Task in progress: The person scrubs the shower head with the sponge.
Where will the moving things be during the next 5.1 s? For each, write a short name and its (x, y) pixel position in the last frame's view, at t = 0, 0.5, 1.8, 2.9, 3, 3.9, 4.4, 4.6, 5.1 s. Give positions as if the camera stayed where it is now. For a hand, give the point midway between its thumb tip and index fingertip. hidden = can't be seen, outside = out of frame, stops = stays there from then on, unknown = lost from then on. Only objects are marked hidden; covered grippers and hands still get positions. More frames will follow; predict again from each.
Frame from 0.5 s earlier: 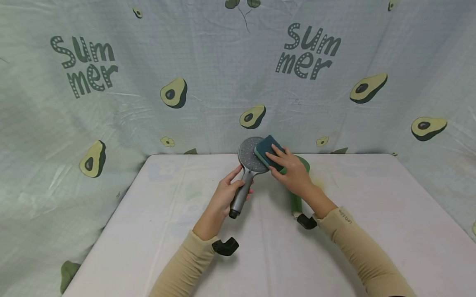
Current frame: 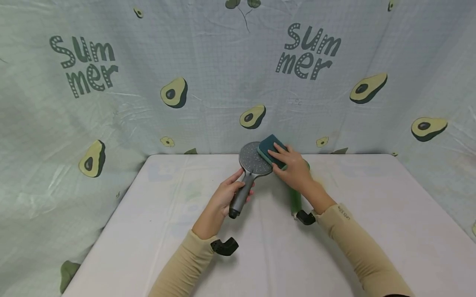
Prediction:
blue-green sponge: (273, 152) (275, 151) (275, 147) (252, 154) (254, 153) (272, 143) (268, 150) (271, 150) (280, 147)
right hand: (267, 159) (268, 158) (268, 154) (250, 162) (251, 160) (264, 151) (262, 158) (264, 159) (272, 156)

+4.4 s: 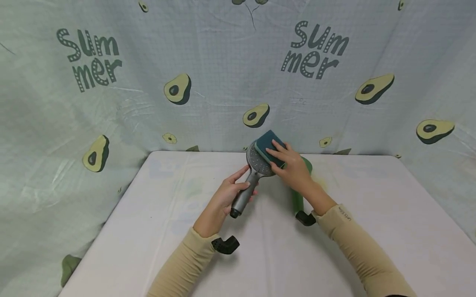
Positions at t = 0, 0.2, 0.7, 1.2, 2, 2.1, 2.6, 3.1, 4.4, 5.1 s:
blue-green sponge: (271, 148) (274, 149) (283, 146) (279, 154) (283, 154) (277, 158) (274, 157) (279, 147) (264, 145) (268, 146)
right hand: (265, 157) (267, 158) (275, 155) (274, 162) (277, 162) (272, 167) (271, 167) (273, 153) (258, 154) (262, 153)

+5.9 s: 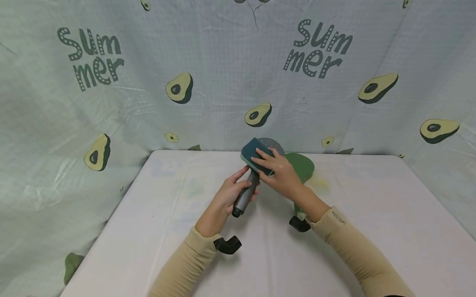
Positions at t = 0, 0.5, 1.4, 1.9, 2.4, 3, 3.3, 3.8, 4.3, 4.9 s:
gray shower head: (255, 177) (255, 169) (251, 165) (246, 159) (232, 163) (229, 162) (228, 161) (228, 161) (222, 158) (224, 158)
blue-green sponge: (257, 157) (272, 152) (289, 149) (288, 152) (287, 155) (282, 157) (275, 160) (258, 171) (256, 171) (250, 167)
left hand: (246, 173) (245, 171) (239, 166) (235, 165) (239, 169) (229, 162) (220, 159) (221, 160) (214, 157) (216, 157)
right hand: (255, 164) (267, 161) (285, 156) (283, 158) (284, 161) (278, 165) (273, 169) (256, 177) (254, 181) (249, 177)

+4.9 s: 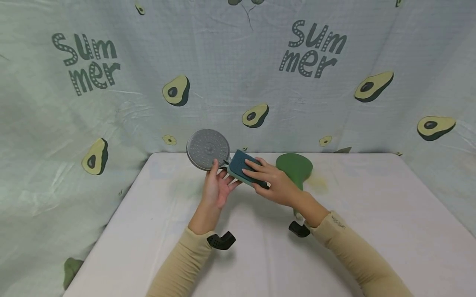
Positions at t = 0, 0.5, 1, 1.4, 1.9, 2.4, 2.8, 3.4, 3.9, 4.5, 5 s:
blue-green sponge: (247, 168) (254, 171) (259, 174) (255, 171) (254, 169) (250, 170) (252, 170) (253, 168) (259, 171) (254, 167) (264, 169)
left hand: (213, 158) (213, 157) (211, 156) (221, 159) (223, 161) (217, 160) (210, 158) (216, 157) (213, 156) (212, 154) (209, 154)
right hand: (246, 178) (253, 179) (259, 177) (255, 173) (253, 172) (248, 184) (250, 183) (253, 178) (258, 180) (254, 174) (264, 168)

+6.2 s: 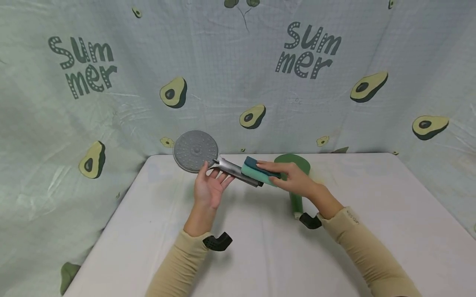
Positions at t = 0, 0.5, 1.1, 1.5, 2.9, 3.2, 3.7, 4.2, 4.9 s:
gray shower head: (211, 159) (215, 162) (221, 164) (218, 162) (223, 162) (222, 163) (223, 161) (221, 160) (226, 163)
blue-green sponge: (260, 171) (247, 174) (247, 169) (254, 174) (259, 175) (253, 176) (261, 172) (261, 168) (252, 167)
left hand: (207, 160) (210, 162) (217, 162) (211, 161) (217, 162) (214, 161) (215, 161) (215, 159) (221, 162)
right hand: (260, 172) (246, 184) (246, 176) (254, 181) (256, 181) (252, 182) (259, 180) (260, 175) (252, 178)

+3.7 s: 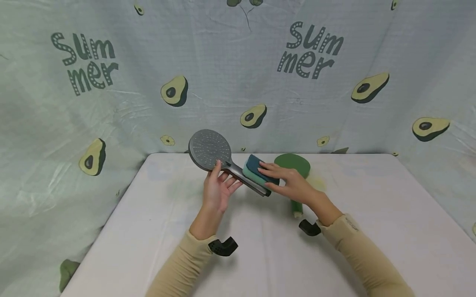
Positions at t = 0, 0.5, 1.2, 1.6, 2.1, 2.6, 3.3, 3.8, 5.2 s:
blue-green sponge: (261, 172) (262, 167) (252, 167) (261, 165) (263, 163) (264, 164) (266, 163) (266, 164) (261, 168)
right hand: (259, 180) (260, 175) (253, 177) (261, 174) (262, 171) (263, 171) (265, 171) (265, 172) (261, 179)

